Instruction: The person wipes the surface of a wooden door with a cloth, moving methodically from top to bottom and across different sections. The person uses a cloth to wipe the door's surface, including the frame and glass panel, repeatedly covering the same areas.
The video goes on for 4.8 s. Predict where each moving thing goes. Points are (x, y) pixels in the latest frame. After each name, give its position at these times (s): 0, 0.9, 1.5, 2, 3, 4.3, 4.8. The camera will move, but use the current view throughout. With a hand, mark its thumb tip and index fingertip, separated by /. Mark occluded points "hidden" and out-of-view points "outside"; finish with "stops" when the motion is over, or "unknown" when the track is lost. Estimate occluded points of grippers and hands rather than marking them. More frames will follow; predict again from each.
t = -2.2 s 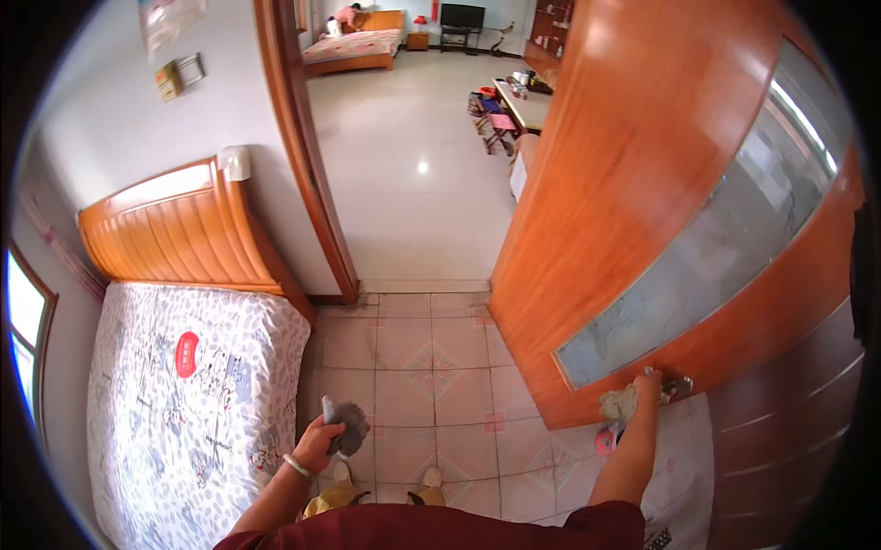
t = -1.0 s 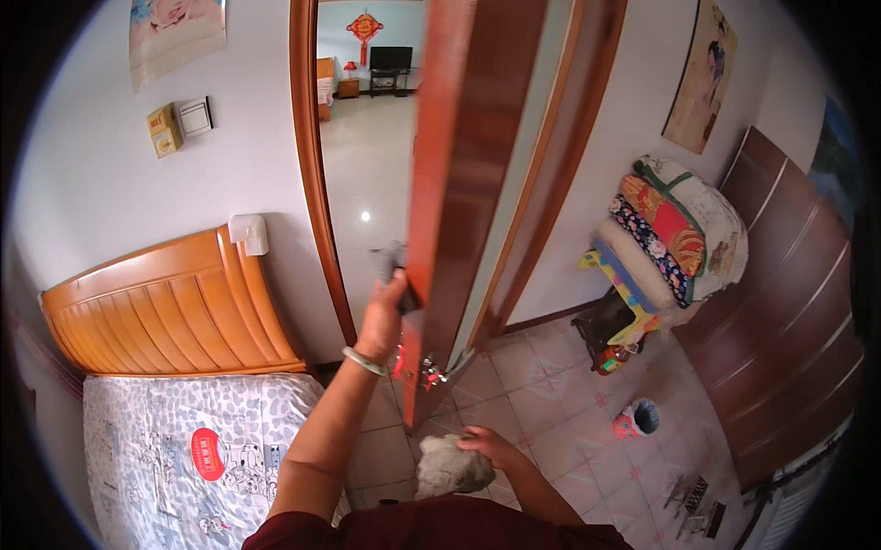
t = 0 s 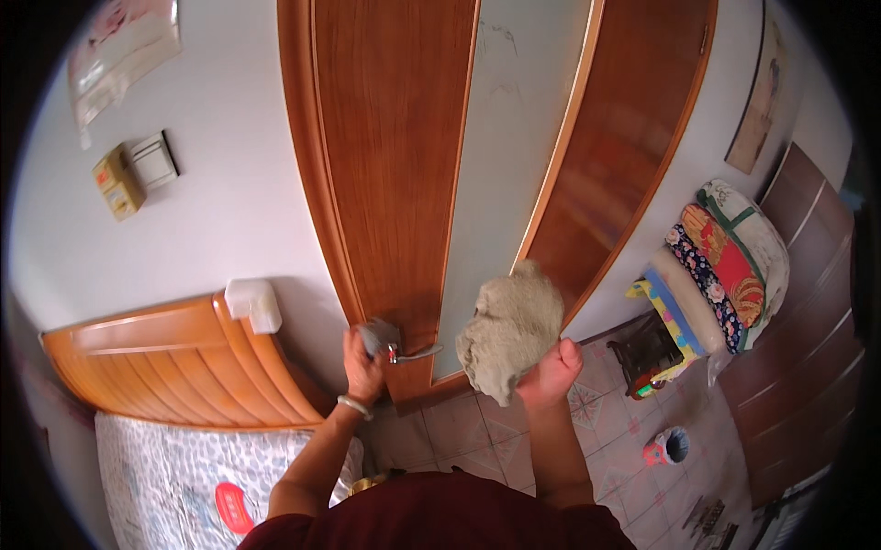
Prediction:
wooden door with frosted glass panel: (504, 179) (451, 132) stops
beige cleaning cloth: (509, 330) (493, 199) (407, 180) outside outside outside hidden
small dark gray cloth: (379, 337) (397, 327) (405, 327) (406, 329) (408, 334) hidden hidden
left hand: (381, 347)/(373, 329) (387, 339)/(391, 318) (390, 335)/(395, 328) (381, 338)/(392, 320) (410, 346)/(400, 331) (391, 333)/(391, 320) (403, 340)/(403, 324)
right hand: (572, 340)/(523, 295) (524, 202)/(484, 163) (370, 198)/(372, 169) outside outside (350, 25)/outside unknown

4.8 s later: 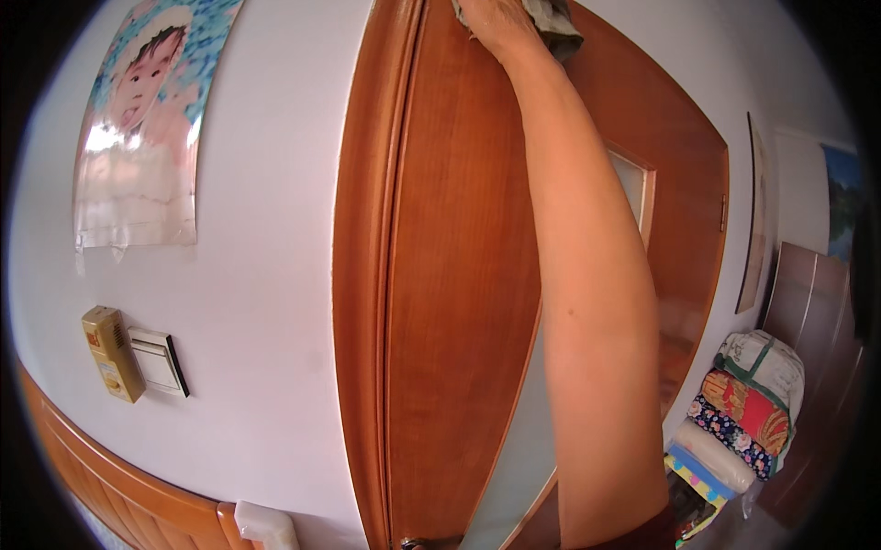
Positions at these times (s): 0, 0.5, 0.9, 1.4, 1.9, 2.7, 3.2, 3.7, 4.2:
beige cleaning cloth: (546, 23) (494, 100) (429, 205) (424, 469) (431, 440) (486, 65) (497, 142) (504, 225) (459, 468)
right hand: outside (397, 32)/(407, 20) (361, 229)/(367, 237) (397, 492)/(396, 474) (394, 455)/(398, 427) (431, 83)/(439, 69) outside (398, 215)/(406, 180) (426, 477)/(425, 456)

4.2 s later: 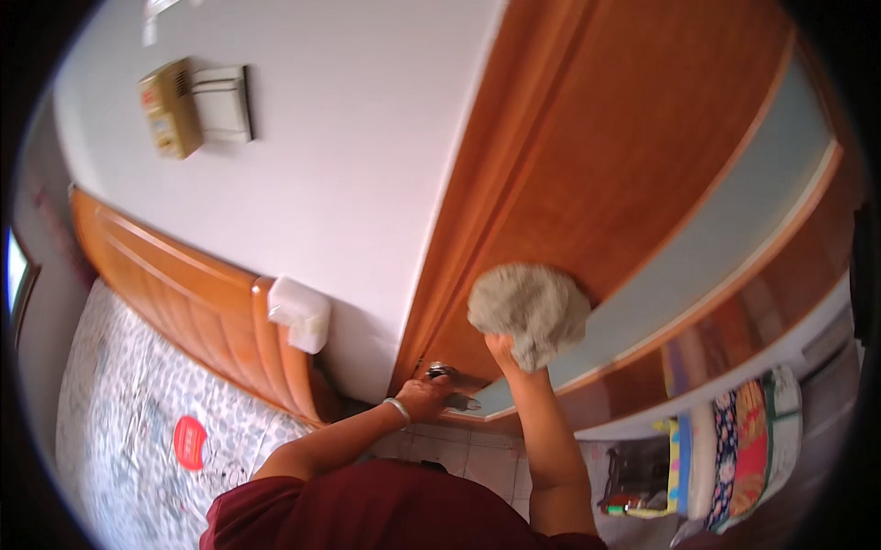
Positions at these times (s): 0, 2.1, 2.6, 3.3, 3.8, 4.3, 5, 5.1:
left hand: (454, 415)/(452, 392) (427, 371)/(418, 363) (421, 375)/(408, 371) (443, 392)/(434, 382) (446, 382)/(436, 374) (452, 382)/(438, 370) (432, 369)/(418, 359) (416, 381)/(401, 372)

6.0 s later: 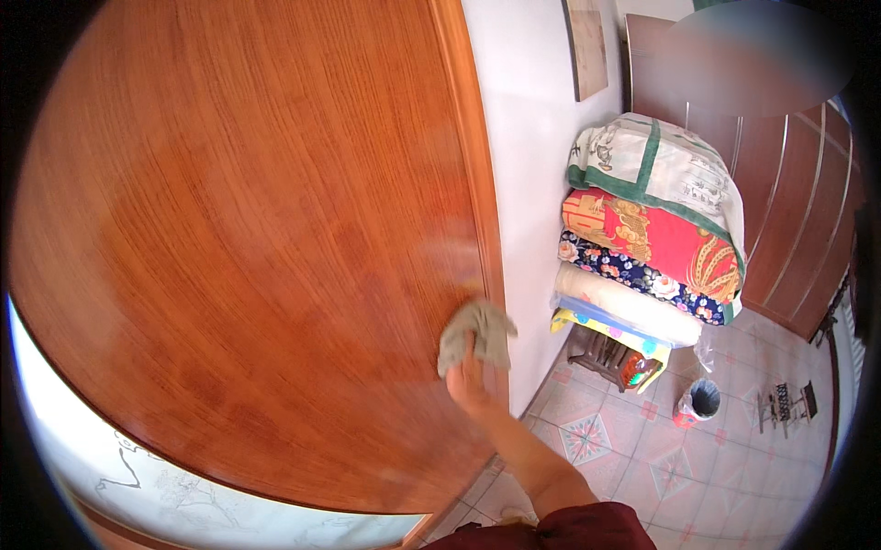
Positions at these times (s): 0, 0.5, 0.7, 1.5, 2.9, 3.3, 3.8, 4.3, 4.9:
beige cleaning cloth: (475, 334) (451, 327) (421, 246) hidden (397, 348) (421, 450) (309, 385) hidden hidden
right hand: (447, 354)/(465, 326) (419, 362)/(418, 326) (389, 287)/(377, 240) outside (367, 384)/(378, 335) (391, 474)/(389, 453) (279, 447)/(259, 420) unknown

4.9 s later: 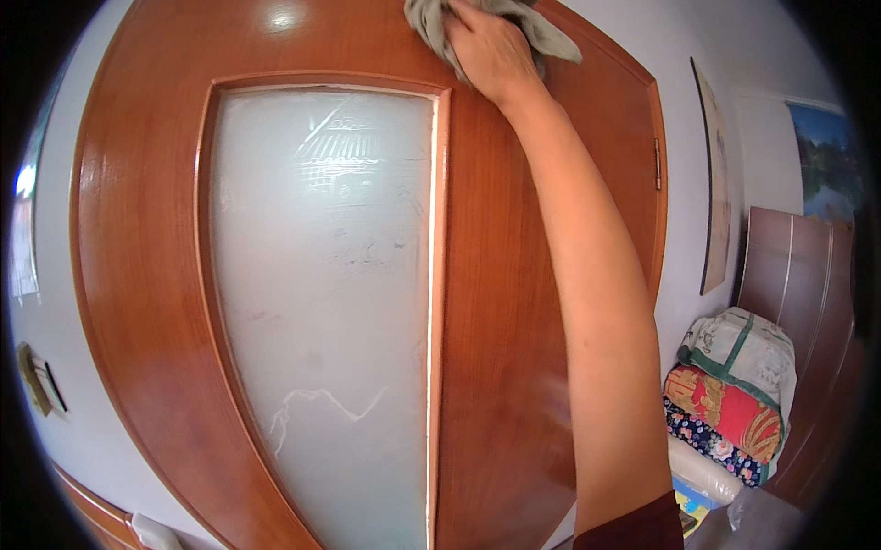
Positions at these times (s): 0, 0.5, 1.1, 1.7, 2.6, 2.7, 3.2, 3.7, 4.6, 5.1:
beige cleaning cloth: (489, 25) (449, 55) outside outside (628, 122) (641, 139) (682, 204) (653, 240) (626, 357) (569, 483)
right hand: (443, 16)/outside (423, 93)/(402, 66) (189, 30)/(193, 8) outside (635, 84)/(624, 78) (641, 91)/(626, 96) (697, 172)/(688, 163) (641, 232)/(645, 205) (611, 367)/(620, 346) (562, 486)/(560, 490)

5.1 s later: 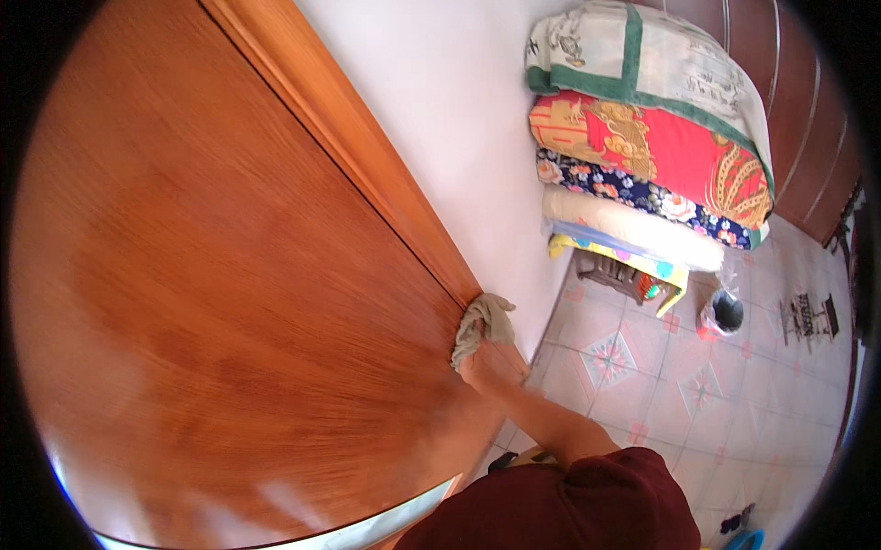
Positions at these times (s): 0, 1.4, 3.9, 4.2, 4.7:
beige cleaning cloth: (482, 327) hidden hidden (174, 384) (443, 421)

